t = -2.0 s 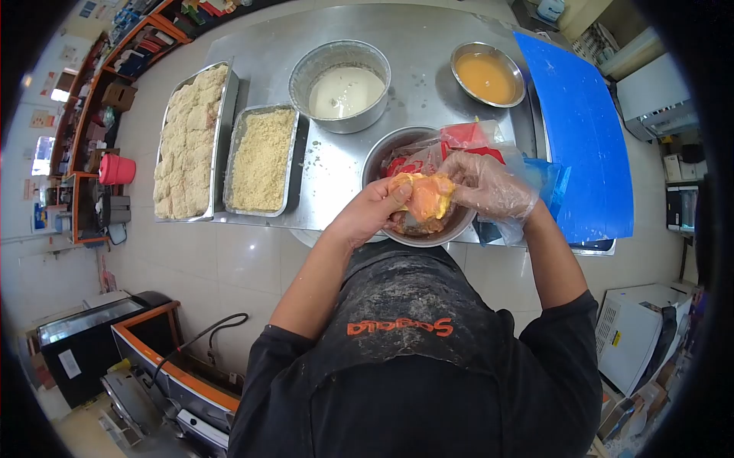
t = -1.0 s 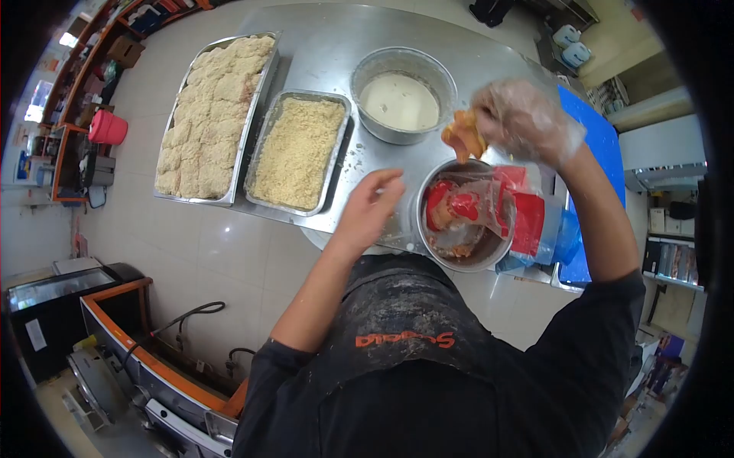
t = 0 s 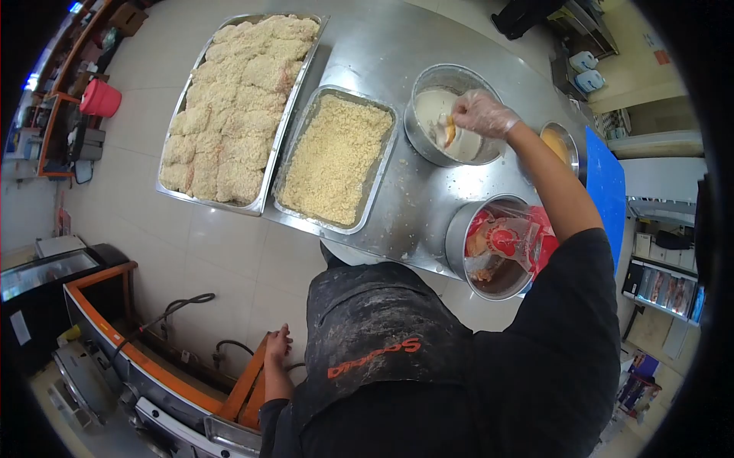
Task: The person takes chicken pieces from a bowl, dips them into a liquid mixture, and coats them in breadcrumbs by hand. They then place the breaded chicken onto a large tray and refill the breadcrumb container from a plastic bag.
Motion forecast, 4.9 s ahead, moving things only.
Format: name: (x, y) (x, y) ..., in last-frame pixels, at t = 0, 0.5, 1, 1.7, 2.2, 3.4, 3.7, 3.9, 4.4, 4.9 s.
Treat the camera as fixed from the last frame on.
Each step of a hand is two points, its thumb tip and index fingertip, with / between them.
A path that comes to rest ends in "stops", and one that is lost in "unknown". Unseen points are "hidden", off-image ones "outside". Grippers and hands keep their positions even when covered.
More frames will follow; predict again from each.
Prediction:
chicken piece: (448, 131) (435, 120) (429, 120) (461, 111) (386, 135) (315, 160) (320, 161) (323, 162) (331, 164) (339, 166)
left hand: (285, 325)/(290, 334) (293, 332)/(298, 342) (294, 327)/(299, 335) (295, 329)/(299, 338) (267, 311)/(272, 320) (251, 311)/(258, 318) (252, 312)/(258, 320) (254, 322)/(260, 328) (248, 298)/(250, 298) (281, 292)/(280, 291)
right hand: (454, 120)/(459, 121) (458, 124)/(460, 124) (441, 123)/(446, 114) (466, 111)/(474, 103) (400, 123)/(404, 116) (306, 164)/(307, 147) (306, 162)/(310, 143) (307, 140)/(313, 135) (319, 174)/(326, 169) (586, 297)/(586, 298)

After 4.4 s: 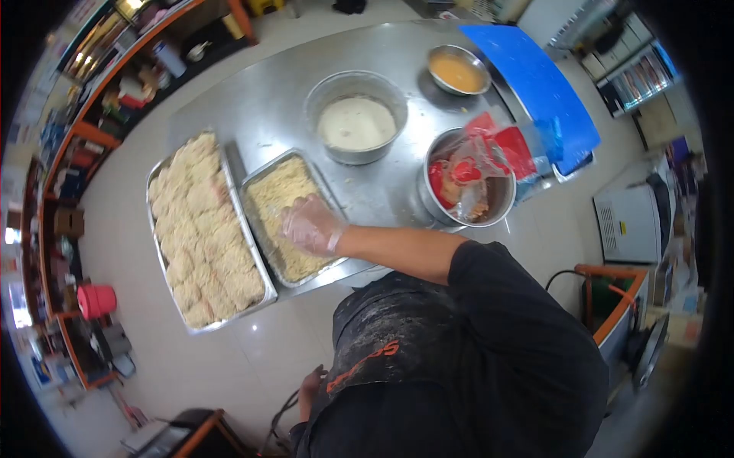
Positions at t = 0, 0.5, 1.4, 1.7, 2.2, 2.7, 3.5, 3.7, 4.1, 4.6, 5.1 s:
blue plastic bag of breadcrumbs: (541, 143) (541, 143) (578, 260) (392, 330) (329, 275) (328, 241) (302, 235) (333, 251) (315, 239) (317, 241) (577, 236)
left hand: (320, 367)/(322, 366) (344, 345)/(344, 345) (474, 297)/(438, 216) (354, 343)/(356, 258) (310, 293)/(344, 272) (291, 262)/(339, 251) (256, 256)/(310, 242) (299, 272)/(350, 263) (288, 253)/(333, 247) (323, 267)/(310, 240) (338, 247)/(335, 215)
right hand: (291, 238)/(294, 230) (567, 149)/(570, 149) (653, 215)/(647, 203) (396, 288)/(400, 250) (256, 225)/(288, 212) (275, 171)/(298, 156) (255, 171)/(269, 157) (290, 191)/(307, 181) (275, 178)/(299, 170) (305, 226)/(338, 222) (643, 222)/(629, 217)

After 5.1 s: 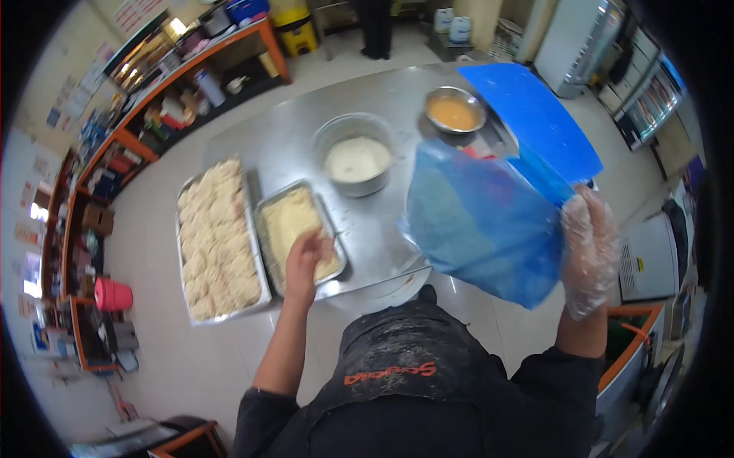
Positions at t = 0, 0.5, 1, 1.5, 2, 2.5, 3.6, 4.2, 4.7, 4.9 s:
chicken piece: hidden hidden hidden hidden hidden hidden (296, 236) (278, 219) (280, 239) (280, 239)
blue plastic bag of breadcrumbs: (487, 223) (568, 210) (523, 168) stops
left hand: (309, 249)/(317, 229) (360, 367)/(353, 370) (362, 375)/(361, 384) (338, 396)/(352, 404) (311, 405)/(328, 418) (306, 407)/(322, 417) (317, 408)/(326, 413) (314, 403)/(324, 409) (313, 401)/(323, 408) (306, 397)/(317, 403)
right hand: (571, 198)/(564, 202) (582, 180)/(580, 194) (533, 160)/(543, 140) (275, 253)/(280, 220) (265, 229)/(271, 216) (261, 220)/(275, 215) (296, 254)/(295, 234) (273, 228)/(267, 219) (287, 280)/(308, 242) (295, 268)/(308, 242)

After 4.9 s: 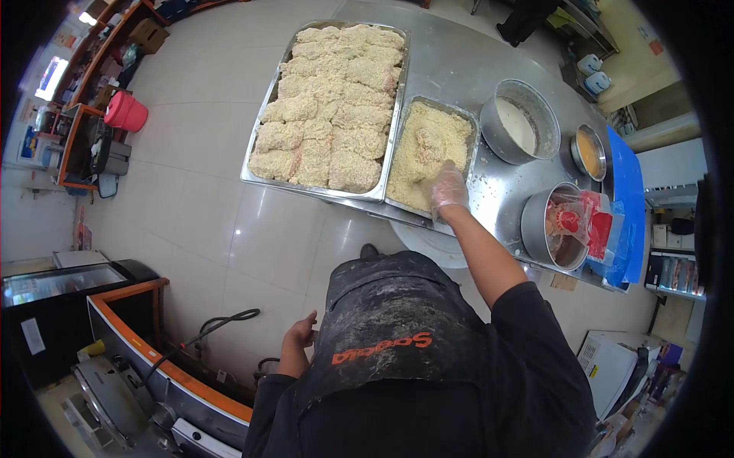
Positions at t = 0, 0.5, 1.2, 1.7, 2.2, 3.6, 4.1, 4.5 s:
chicken piece: (427, 144) hidden hidden (428, 126) (428, 159) (287, 92) (287, 90) (303, 76)
left hand: (314, 312)/(316, 323) (315, 328)/(315, 335) (307, 324)/(311, 336) (311, 323)/(314, 334) (316, 332)/(316, 338) (329, 348)/(336, 352) (331, 351)/(338, 354) (316, 339)/(317, 340)
right hand: (420, 182)/(445, 166) (424, 147)/(447, 123) (409, 143)/(429, 113) (429, 137)/(436, 115) (436, 160)/(441, 151) (259, 83)/(268, 74) (260, 78)/(261, 64) (496, 52)/(490, 49)

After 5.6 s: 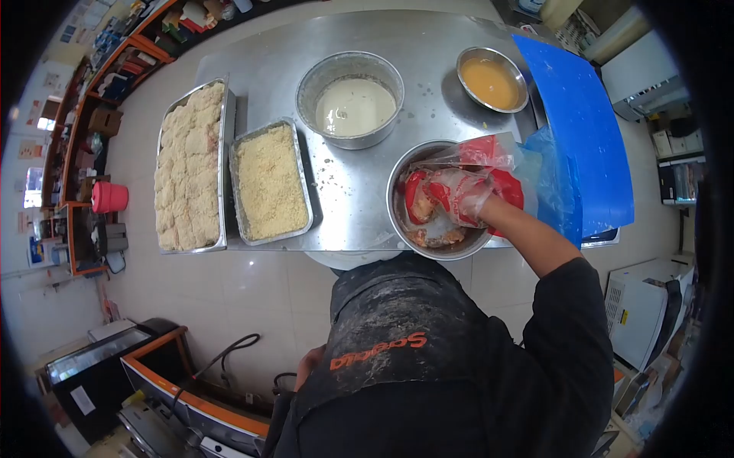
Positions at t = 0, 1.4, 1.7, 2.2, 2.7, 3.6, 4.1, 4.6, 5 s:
chicken piece: (421, 203) (444, 204) (443, 212) (430, 217) (445, 208) (438, 193) (453, 238) (446, 227) (444, 218)
left hand: (329, 336)/(329, 341) (449, 223)/(443, 204) (451, 227)/(441, 212) (445, 230)/(438, 214) (448, 210)/(439, 199) (457, 220)/(448, 191) (432, 258)/(452, 224) (430, 246)/(439, 215) (434, 235)/(436, 215)
right hand: (444, 201)/(434, 191) (461, 217)/(455, 180) (449, 234)/(451, 206) (448, 232)/(452, 219) (457, 229)/(464, 208) (453, 213)/(456, 189) (461, 256)/(464, 221) (445, 249)/(460, 211) (454, 234)/(469, 211)

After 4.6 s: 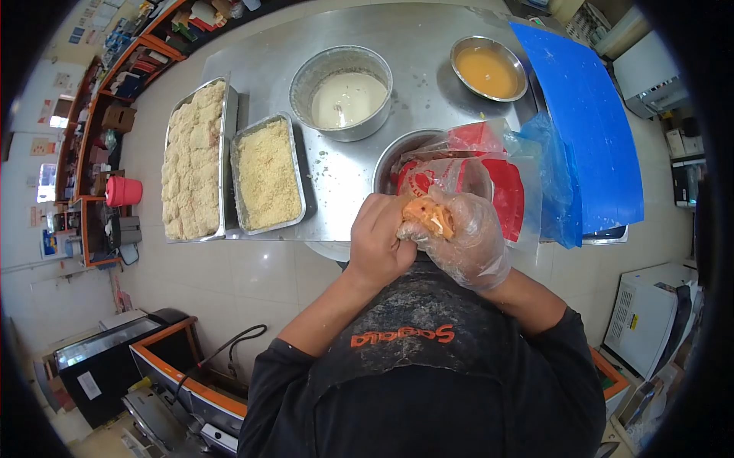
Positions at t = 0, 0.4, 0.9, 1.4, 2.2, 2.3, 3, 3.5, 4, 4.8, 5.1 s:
chicken piece: (427, 216) (423, 207) (430, 194) (427, 193) (413, 181) (412, 180) (426, 185) (422, 187) (411, 187) (379, 129) (331, 110)
left hand: (403, 233)/(409, 201) (405, 222)/(405, 201) (423, 207)/(416, 197) (420, 200)/(421, 192) (415, 196)/(424, 204) (413, 193)/(422, 207) (371, 206)/(389, 212) (370, 199)/(384, 176) (337, 252)/(324, 215) (312, 331)/(313, 334) (289, 307)/(293, 310)
right hand: (415, 236)/(430, 197) (422, 220)/(433, 194) (430, 197)/(431, 190) (431, 190)/(434, 189) (410, 181)/(415, 184) (411, 189)/(413, 188) (431, 176)/(434, 172) (434, 178)/(445, 180) (428, 190)/(432, 187) (384, 113)/(409, 119) (332, 101)/(353, 95)

